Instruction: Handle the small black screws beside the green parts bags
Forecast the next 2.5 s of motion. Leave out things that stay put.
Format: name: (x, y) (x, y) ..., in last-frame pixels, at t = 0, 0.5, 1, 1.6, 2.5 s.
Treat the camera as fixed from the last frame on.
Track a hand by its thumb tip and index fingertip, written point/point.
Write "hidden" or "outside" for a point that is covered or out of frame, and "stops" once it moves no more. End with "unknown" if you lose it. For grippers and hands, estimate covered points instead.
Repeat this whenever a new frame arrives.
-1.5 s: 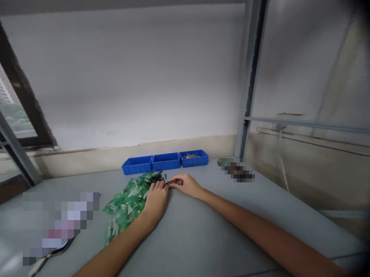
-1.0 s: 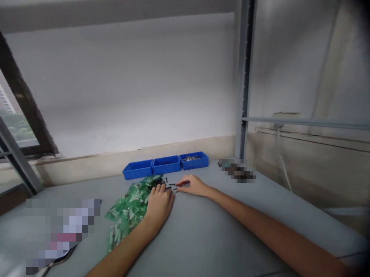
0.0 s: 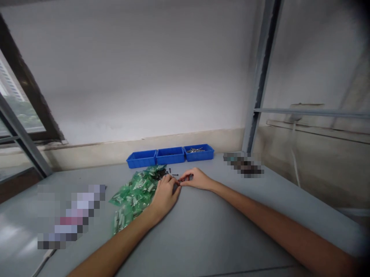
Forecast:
small black screw: (176, 175) (177, 174) (179, 175) (184, 164) hidden
left hand: (179, 186)/(180, 185) (178, 183)/(180, 183) (180, 182)/(181, 183) (184, 193)/(186, 194) (176, 186)/(179, 182)
right hand: (180, 185)/(178, 181) (180, 177)/(178, 175) (181, 175)/(180, 174) (182, 165)/(182, 168) (178, 175)/(178, 175)

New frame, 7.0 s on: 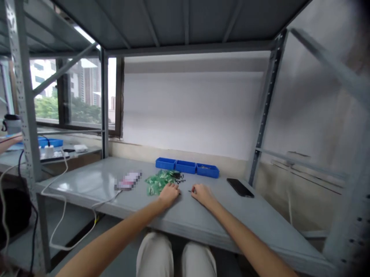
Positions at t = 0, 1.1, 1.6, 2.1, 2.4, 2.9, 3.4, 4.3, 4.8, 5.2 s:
small black screw: (190, 191) (188, 180) (189, 179) (189, 179) (190, 177) hidden hidden hidden hidden hidden
small black screw: hidden hidden hidden hidden hidden hidden (182, 182) (189, 177) stops
left hand: (179, 196)/(179, 193) (187, 177)/(187, 181) (189, 180)/(189, 181) (188, 181)/(190, 174) (195, 194)/(199, 190) (192, 193)/(194, 191) (192, 194)/(195, 194) (188, 176)/(186, 182) (187, 176)/(186, 184) (190, 179)/(191, 185)
right hand: (193, 193)/(193, 193) (189, 181)/(188, 181) (190, 178)/(188, 178) (190, 178)/(190, 180) (191, 178)/(191, 180) (186, 170)/(186, 165) (185, 183)/(183, 182) (189, 177)/(186, 175) (188, 177)/(185, 177) (189, 176)/(188, 179)

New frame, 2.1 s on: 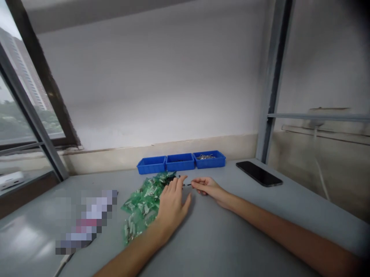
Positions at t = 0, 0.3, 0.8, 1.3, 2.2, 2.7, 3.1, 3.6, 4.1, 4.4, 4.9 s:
small black screw: hidden hidden hidden (180, 191) (188, 182) (188, 187) (189, 185) (190, 176) stops
left hand: (189, 192)/(188, 179) (205, 213)/(210, 203) (198, 210)/(201, 203) (199, 211)/(203, 208) (186, 185)/(185, 195) (185, 185)/(185, 198) (191, 189)/(194, 197) (197, 204)/(197, 190) (199, 207)/(201, 199) (196, 206)/(195, 195) (198, 207)/(198, 197)
right hand: (190, 183)/(190, 184) (191, 183)/(192, 183) (181, 171)/(179, 163) (183, 192)/(180, 190) (187, 183)/(183, 179) (187, 185)/(182, 184) (188, 182)/(187, 185) (192, 174)/(189, 178) stops

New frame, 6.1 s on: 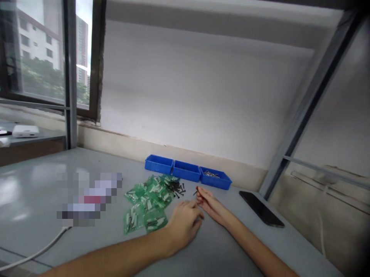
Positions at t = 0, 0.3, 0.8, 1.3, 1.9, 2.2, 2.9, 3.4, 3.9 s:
left hand: (200, 220)/(203, 219) (196, 216)/(196, 211) (189, 217)/(199, 211) (192, 213)/(186, 208) (190, 205)/(188, 204) (192, 205)/(190, 205) (197, 205)/(192, 208) (195, 200)/(193, 204) (196, 201)/(193, 204)
right hand: (198, 188)/(197, 191) (198, 188)/(197, 189) (197, 189)/(194, 187) (191, 170)/(190, 163) (190, 203)/(186, 203) (194, 198)/(191, 204) (196, 201)/(194, 208) (198, 197)/(194, 203) (195, 211)/(190, 210)

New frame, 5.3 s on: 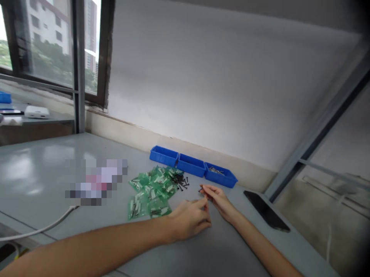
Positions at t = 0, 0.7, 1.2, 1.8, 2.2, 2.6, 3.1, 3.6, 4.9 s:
small black screw: hidden hidden hidden hidden hidden hidden (199, 191) (197, 183) hidden
left hand: (210, 226)/(208, 225) (213, 232)/(205, 228) (211, 226)/(203, 223) (198, 206)/(196, 206) (197, 193)/(194, 199) (196, 185)/(192, 195) (201, 197)/(197, 205) (213, 219)/(207, 219) (210, 227)/(201, 227)
right hand: (203, 186)/(199, 188) (190, 177)/(190, 172) (186, 185)/(184, 182) (187, 185)/(186, 184) (193, 183)/(191, 182) (195, 192)/(192, 189) (199, 186)/(196, 189) (200, 182)/(198, 184) (185, 187)/(185, 180)

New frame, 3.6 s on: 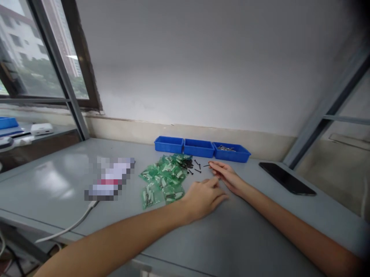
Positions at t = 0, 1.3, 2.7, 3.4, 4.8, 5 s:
left hand: (228, 197)/(223, 198) (226, 205)/(218, 206) (207, 176)/(207, 176) (210, 178)/(211, 179) (204, 168)/(203, 177) (204, 168)/(203, 176)
right hand: (210, 164)/(209, 166) (196, 171)/(194, 165) (203, 166)/(203, 158) (207, 166)/(202, 159) (205, 178)/(200, 173) (203, 176)/(201, 176)

